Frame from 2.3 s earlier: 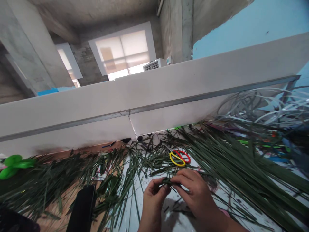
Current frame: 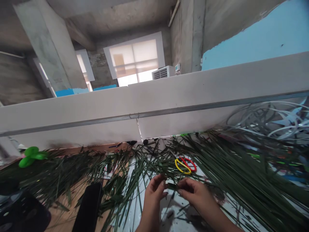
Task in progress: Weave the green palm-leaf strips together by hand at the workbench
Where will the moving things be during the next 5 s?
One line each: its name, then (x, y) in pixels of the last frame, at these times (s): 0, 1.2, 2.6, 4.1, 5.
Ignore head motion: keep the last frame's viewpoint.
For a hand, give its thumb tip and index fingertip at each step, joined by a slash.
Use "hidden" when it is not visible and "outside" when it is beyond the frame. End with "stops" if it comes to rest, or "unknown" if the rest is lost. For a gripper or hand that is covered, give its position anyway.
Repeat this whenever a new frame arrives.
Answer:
small woven palm-leaf piece: (162, 181) (156, 180) hidden hidden hidden
folded green palm-leaf strip: (173, 186) (181, 176) (179, 202) (179, 187) (167, 183)
left hand: (165, 180)/(163, 176) (162, 180)/(158, 182) (178, 192)/(177, 196) (172, 196)/(177, 196) (171, 185)/(167, 188)
right hand: (179, 190)/(177, 190) (187, 180)/(187, 182) (180, 190)/(180, 192) (178, 187)/(182, 200) (184, 199)/(181, 189)

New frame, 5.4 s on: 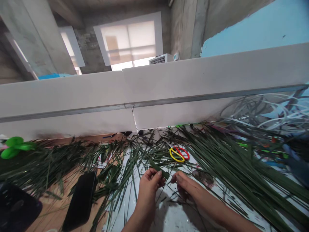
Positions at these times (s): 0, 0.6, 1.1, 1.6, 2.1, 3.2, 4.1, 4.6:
folded green palm-leaf strip: (161, 171) (166, 176) (166, 176) (167, 177) (168, 177) (170, 180) (175, 185) (179, 190)
left hand: (164, 171)/(159, 175) (168, 175)/(163, 179) (168, 176)/(164, 180) (169, 175)/(164, 180) (173, 179)/(167, 183) (176, 179)/(171, 186) (182, 185)/(175, 191) (185, 188)/(179, 194)

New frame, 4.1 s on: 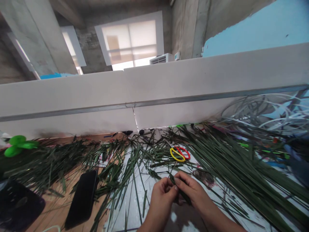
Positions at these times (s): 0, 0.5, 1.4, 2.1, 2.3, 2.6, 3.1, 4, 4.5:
small woven palm-leaf piece: (154, 174) (154, 174) (154, 174) (154, 174) (154, 174) (154, 176) (151, 176) (149, 167) (151, 170)
folded green palm-leaf strip: (176, 184) (179, 189) (174, 173) (181, 172) (184, 173) (175, 186) (166, 192) (169, 180) (173, 174)
left hand: (182, 184)/(176, 190) (186, 187)/(180, 193) (170, 174)/(168, 173) (156, 165)/(158, 168) (152, 171)/(152, 170) (149, 178)/(150, 165) (149, 177)/(152, 165) (149, 161)/(145, 158) (154, 166)/(153, 163)
right hand: (174, 178)/(176, 186) (174, 177)/(178, 186) (178, 175)/(177, 174) (181, 167)/(178, 165) (182, 166)/(181, 164) (172, 182)/(174, 185) (159, 185)/(165, 188) (167, 176)/(169, 183) (171, 170)/(170, 175)

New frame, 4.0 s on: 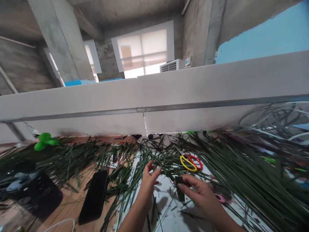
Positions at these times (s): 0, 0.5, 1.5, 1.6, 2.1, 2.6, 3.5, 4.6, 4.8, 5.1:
small woven palm-leaf piece: (164, 171) (168, 173) (175, 174) (175, 174) (176, 173) (177, 173) (179, 173) (180, 172) (181, 172) (183, 174)
folded green palm-leaf strip: (180, 188) (185, 182) (185, 181) (185, 180) (187, 182) (187, 182) (187, 184) (189, 181) (190, 183) (190, 185)
left hand: (159, 166)/(154, 162) (165, 172)/(163, 168) (170, 175)/(164, 175) (170, 175)/(164, 174) (172, 176)/(165, 175) (173, 178)/(167, 177) (173, 179)/(167, 176) (172, 178)/(167, 176) (172, 178)/(168, 170) (173, 179)/(170, 174)
right hand: (178, 184)/(181, 191) (183, 178)/(181, 183) (181, 182)/(175, 176) (181, 181)/(176, 176) (181, 180)/(177, 182) (182, 180)/(178, 181) (181, 183)/(178, 181) (185, 180)/(182, 178) (185, 180)/(184, 184) (184, 181)/(186, 187)

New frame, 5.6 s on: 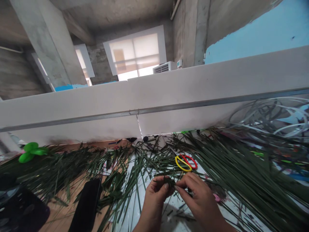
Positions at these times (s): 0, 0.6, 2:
small woven palm-leaf piece: (169, 182) (168, 178) (151, 169)
folded green palm-leaf strip: (184, 189) (182, 184) (167, 174)
left hand: (169, 185)/(166, 180) (168, 182)/(165, 178) (147, 168)/(145, 166)
right hand: (178, 184)/(179, 192) (176, 183)/(176, 184) (179, 177)/(179, 183)

